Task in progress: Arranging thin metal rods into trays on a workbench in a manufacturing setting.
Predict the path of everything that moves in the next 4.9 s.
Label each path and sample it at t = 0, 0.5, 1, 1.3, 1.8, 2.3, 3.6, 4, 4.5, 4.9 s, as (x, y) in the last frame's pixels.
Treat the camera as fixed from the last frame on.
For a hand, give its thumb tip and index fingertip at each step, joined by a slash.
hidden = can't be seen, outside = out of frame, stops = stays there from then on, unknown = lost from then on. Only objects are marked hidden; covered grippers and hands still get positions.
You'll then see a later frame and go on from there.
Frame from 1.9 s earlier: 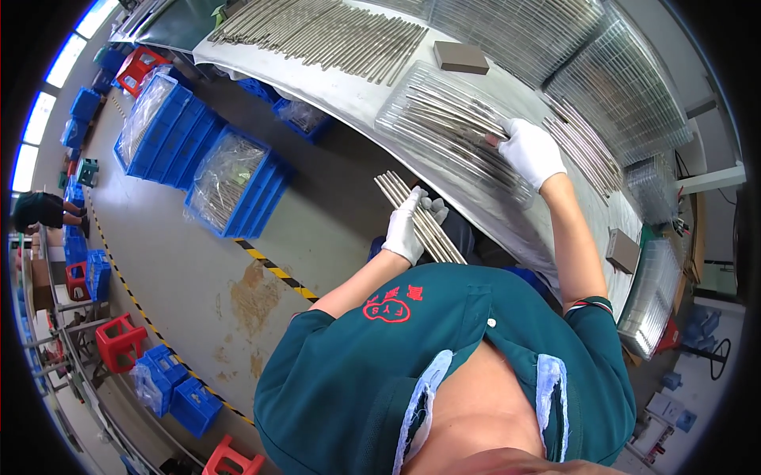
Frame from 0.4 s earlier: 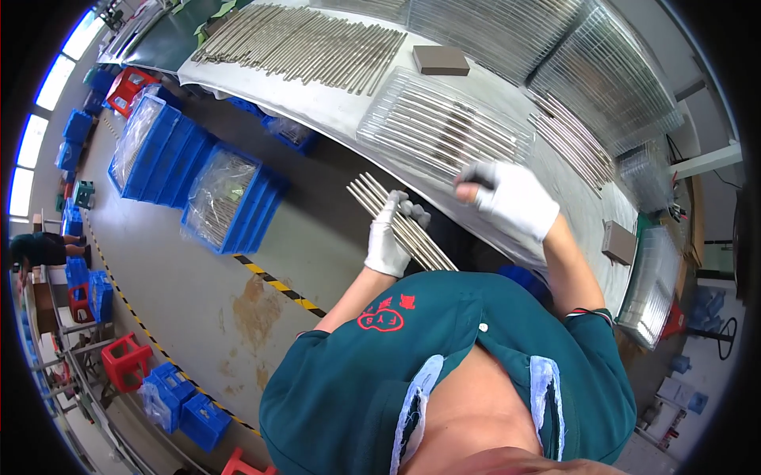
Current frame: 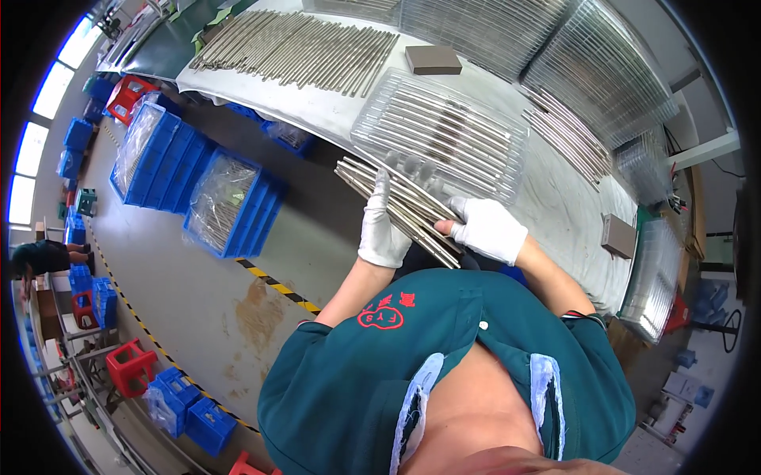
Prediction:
clear plastic tray: hidden hidden hidden hidden hidden (657, 310) (478, 136) (462, 129) stops
bundle of metal rods: (400, 210) (405, 224) (404, 226) (400, 229) (392, 233) (390, 228) (408, 228) (380, 237) (393, 219) (432, 167)
left hand: (377, 171)/(399, 158) (391, 194)/(403, 193) (397, 198)/(406, 198) (394, 204)/(406, 200) (389, 196)/(396, 206) (401, 190)/(410, 191) (406, 200)/(411, 207) (367, 203)/(377, 209) (372, 182)/(386, 185) (443, 139)/(458, 147)
right hand: (435, 224)/(452, 217) (494, 120)/(501, 117) (489, 105)/(491, 95) (489, 132)/(487, 123) (530, 238)/(531, 215) (631, 320)/(634, 322) (566, 127)/(558, 136) (537, 115)/(544, 113) (491, 185)/(483, 150) (478, 223)/(461, 202)

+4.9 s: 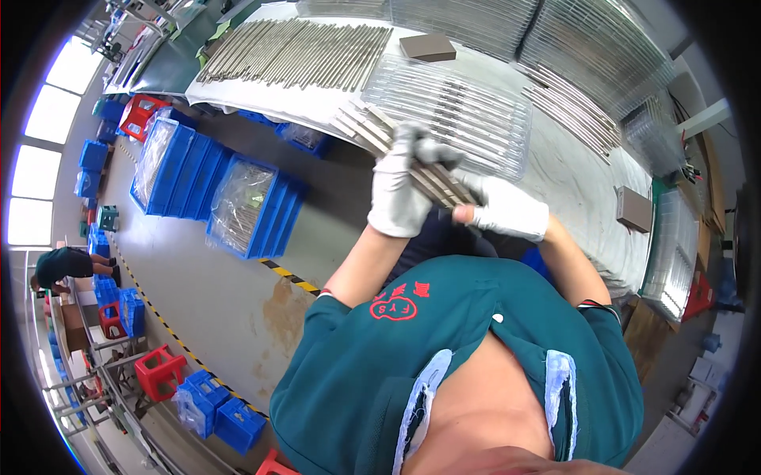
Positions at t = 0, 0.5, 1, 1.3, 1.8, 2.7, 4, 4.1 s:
bundle of metal rods: (407, 157) (499, 182) (487, 161) (465, 110) (441, 103) (439, 103) (446, 112) (446, 112)
left hand: (404, 126)/(424, 133) (515, 175)/(522, 168) (482, 170)/(486, 150) (364, 126)/(352, 104) (388, 138)/(385, 112) (394, 139)/(403, 120) stops
right hand: (455, 211)/(443, 190) (507, 232)/(465, 226) (484, 217)/(472, 211) (486, 152)/(484, 161) (463, 127)/(486, 141) (469, 116)/(493, 113) (473, 101)/(481, 89) (472, 101)/(476, 85)

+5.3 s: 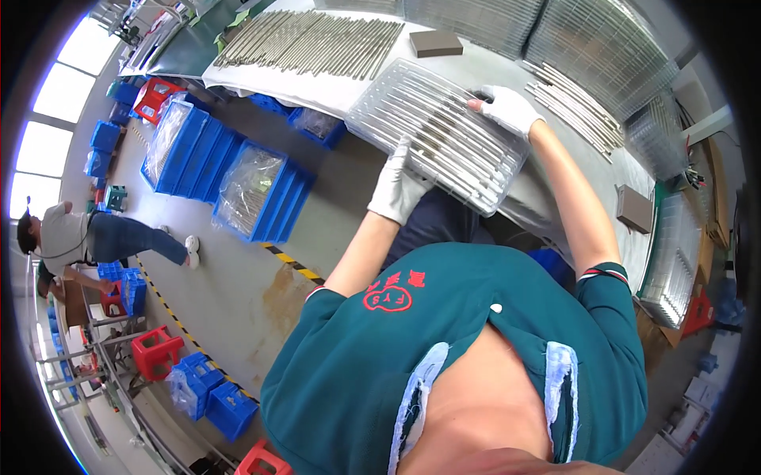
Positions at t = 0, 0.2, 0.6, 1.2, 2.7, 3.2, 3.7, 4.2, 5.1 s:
clear plastic tray: (438, 137) (427, 156) (394, 150) outside hidden hidden hidden hidden hidden
clear plastic tray: (438, 132) (427, 151) (395, 144) outside outside stops
bundle of metal rods: (438, 132) (427, 152) (395, 145) outside hidden hidden hidden hidden hidden
pile of metal rods: (575, 109) (575, 109) (575, 109) (575, 109) (575, 109) (572, 116) (565, 123) (553, 147) (534, 148)
left hand: (405, 136)/(423, 133) (401, 158)/(420, 145) (356, 166)/(371, 137) outside (514, 101)/(526, 68) (583, 137)/(576, 94) (578, 154)/(575, 104) (532, 162)/(559, 117) (501, 161)/(508, 121)
right hand: (468, 105)/(471, 96) (463, 128)/(467, 108) (452, 83)/(441, 76) (484, 139)/(483, 127) (559, 153)/(576, 123) (579, 112)/(592, 109) (570, 128)/(588, 116) (557, 147)/(578, 146) (561, 157)/(564, 127)

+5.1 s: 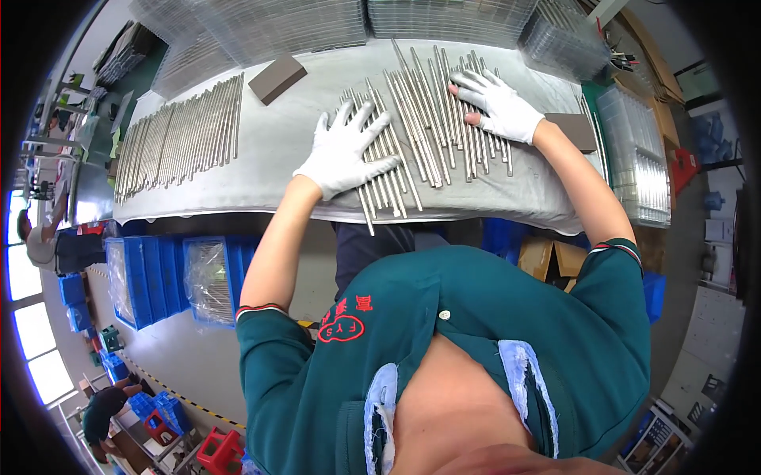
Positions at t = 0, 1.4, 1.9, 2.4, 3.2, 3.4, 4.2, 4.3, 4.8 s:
pile of metal rods: (426, 125) (428, 136) (422, 138) (418, 139) (415, 143) (418, 138) (420, 147) stops
left hand: (397, 159)/(386, 112) (454, 213)/(444, 151) (445, 214)/(443, 160) (429, 206)/(425, 154) (422, 230)/(422, 165) (448, 224)/(448, 162) (495, 219)/(508, 180) (497, 225)/(513, 185) (512, 225)/(524, 188)
right hand: (461, 116)/(450, 81) (416, 74)/(417, 57) (407, 78)/(410, 60) (404, 98)/(409, 75) (388, 24)/(367, 43) (399, 43)/(374, 64) (451, 40)/(428, 59) (469, 22)/(445, 35) (477, 53)/(461, 63)

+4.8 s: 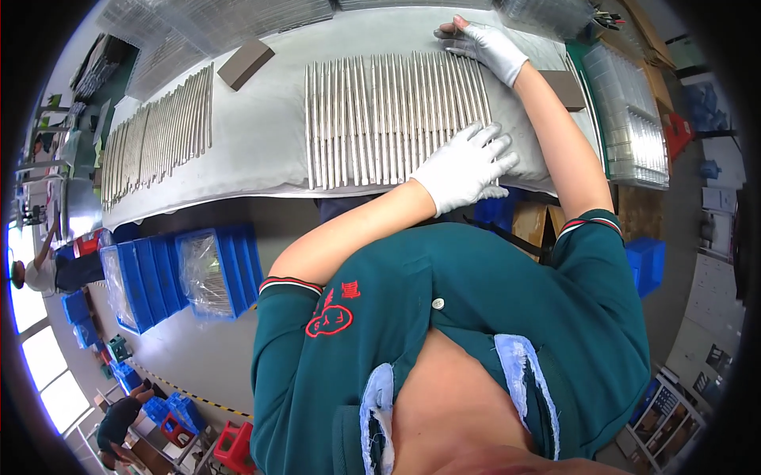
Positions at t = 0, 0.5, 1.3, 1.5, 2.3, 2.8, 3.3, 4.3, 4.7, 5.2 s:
brown sanding block: (562, 90) (562, 90) (562, 90) (562, 90) (554, 70) (471, 81) (459, 70) (451, 91) (443, 88) (415, 94)
left hand: (503, 191)/(514, 152) (459, 197)/(465, 137) (368, 113)/(333, 93) (371, 130)/(339, 101) (404, 177)/(417, 142) (408, 179)/(425, 147) (412, 187)/(425, 159) (433, 199)/(430, 161) stops
right hand: (456, 18)/(441, 29) (406, 12)/(382, 28) (455, 147)/(431, 100) (454, 135)/(437, 87) (561, 98)/(553, 47) (485, 97)/(490, 55) (476, 93)/(461, 49) (470, 106)/(446, 75) (456, 104)/(433, 73) (449, 105)/(423, 74)

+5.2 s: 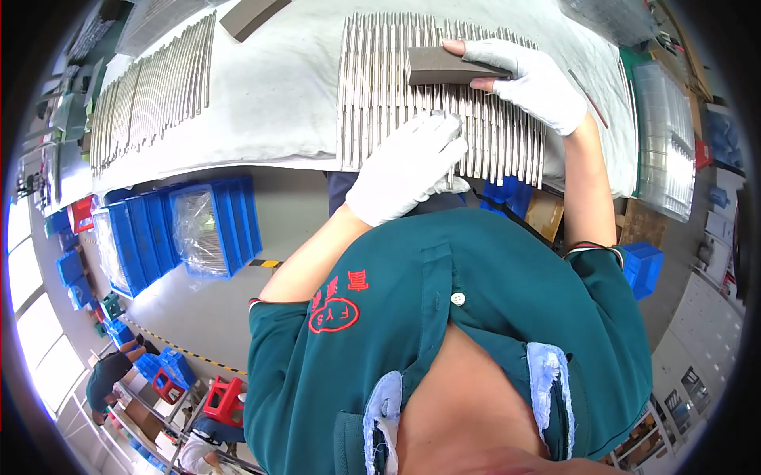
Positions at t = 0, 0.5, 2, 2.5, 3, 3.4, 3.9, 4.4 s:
brown sanding block: (454, 67) (396, 1) (488, 12) (429, 68) (501, 43) (463, 54) (540, 37) (507, 51)
left hand: (458, 181)/(461, 141) (457, 187)/(467, 133) (427, 167)/(446, 126) (443, 186)/(452, 145) (443, 181)/(449, 138) (431, 168)/(448, 140) (440, 175)/(442, 122) (405, 111)/(353, 65)
right hand: (494, 87)/(464, 44) outside (488, 5)/outside (461, 83)/(436, 38) (521, 67)/(508, 22) (479, 70)/(460, 31) (553, 59)/(558, 31) (519, 71)/(538, 35)

